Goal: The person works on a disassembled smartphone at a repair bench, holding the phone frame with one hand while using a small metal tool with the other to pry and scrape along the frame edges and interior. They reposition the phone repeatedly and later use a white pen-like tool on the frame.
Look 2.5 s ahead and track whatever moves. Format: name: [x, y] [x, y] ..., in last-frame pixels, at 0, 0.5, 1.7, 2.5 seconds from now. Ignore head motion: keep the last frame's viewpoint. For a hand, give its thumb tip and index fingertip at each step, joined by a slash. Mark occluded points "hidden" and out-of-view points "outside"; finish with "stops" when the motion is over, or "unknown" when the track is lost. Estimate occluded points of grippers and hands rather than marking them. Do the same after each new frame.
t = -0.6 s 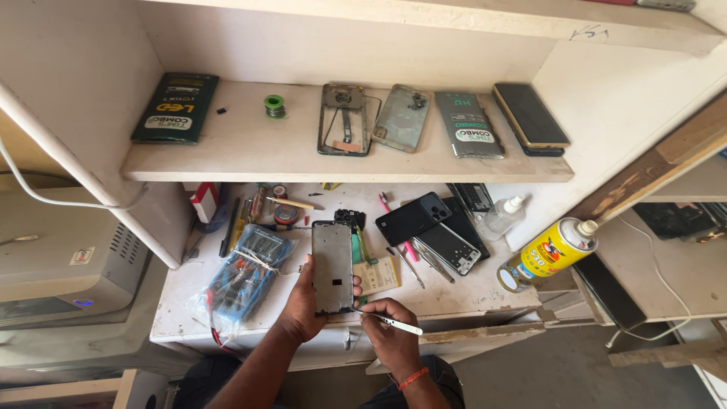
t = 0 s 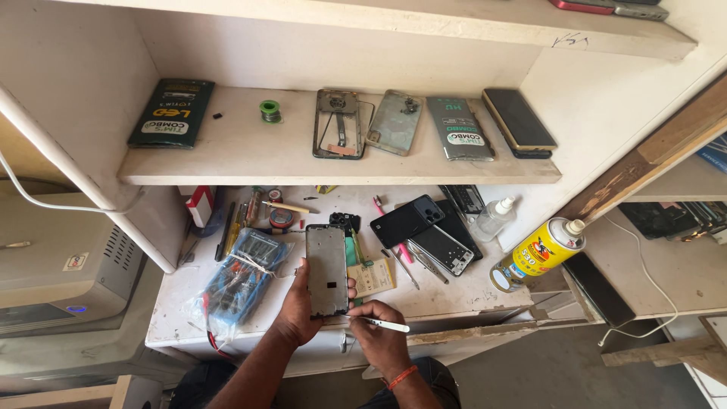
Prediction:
right hand: [353, 319]/[350, 316] [340, 321]/[340, 318] stops

